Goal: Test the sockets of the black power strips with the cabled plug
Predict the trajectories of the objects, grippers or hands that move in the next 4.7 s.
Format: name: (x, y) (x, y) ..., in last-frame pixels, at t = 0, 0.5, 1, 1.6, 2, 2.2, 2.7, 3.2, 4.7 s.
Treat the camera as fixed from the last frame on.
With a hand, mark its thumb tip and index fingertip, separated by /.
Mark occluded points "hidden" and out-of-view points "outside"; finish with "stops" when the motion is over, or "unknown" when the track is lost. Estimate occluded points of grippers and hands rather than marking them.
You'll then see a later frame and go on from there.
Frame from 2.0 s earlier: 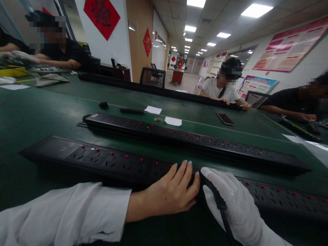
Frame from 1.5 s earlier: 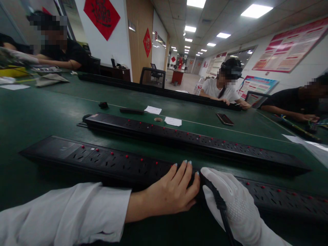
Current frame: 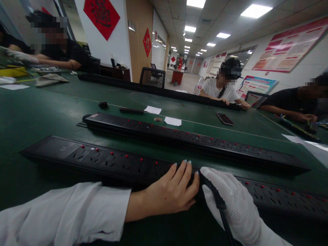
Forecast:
black plug with cable: (210, 187) (210, 187) (210, 187) (212, 187) (244, 179) (223, 172) (189, 185) (192, 182) (192, 184)
long black power strip: (163, 174) (163, 174) (163, 174) (160, 172) (157, 170) stops
left hand: (194, 199)/(198, 175) (194, 199)/(199, 175) (195, 199)/(198, 174) (199, 201)/(197, 166) (198, 200)/(181, 161) stops
right hand: (208, 188)/(205, 171) (208, 189)/(205, 171) (208, 189)/(205, 171) (207, 186)/(204, 171) (230, 179)/(229, 154) (214, 171)/(212, 150) (196, 185)/(184, 164) (198, 185)/(190, 166) (196, 191)/(191, 170)

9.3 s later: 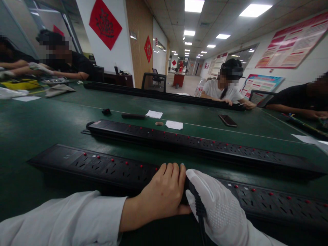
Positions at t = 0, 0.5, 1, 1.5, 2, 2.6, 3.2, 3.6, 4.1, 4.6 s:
black plug with cable: (194, 191) (194, 191) (194, 192) (194, 191) (194, 191) (197, 202) (229, 202) (227, 201) (226, 199) (241, 195)
long black power strip: (156, 175) (156, 175) (156, 175) (156, 175) (156, 175) (154, 174) (199, 191) stops
left hand: (194, 206)/(183, 166) (194, 206)/(183, 166) (194, 205)/(183, 166) (194, 206)/(183, 166) (194, 205)/(184, 166) (195, 204)/(184, 166) (200, 215)/(193, 172) (199, 210)/(194, 174) stops
right hand: (198, 197)/(192, 177) (197, 199)/(192, 177) (198, 198)/(192, 176) (198, 197)/(192, 176) (198, 197)/(192, 176) (192, 184)/(190, 185) (217, 189)/(210, 183) (215, 189)/(211, 182) (215, 187)/(212, 182) (222, 174)/(215, 172)

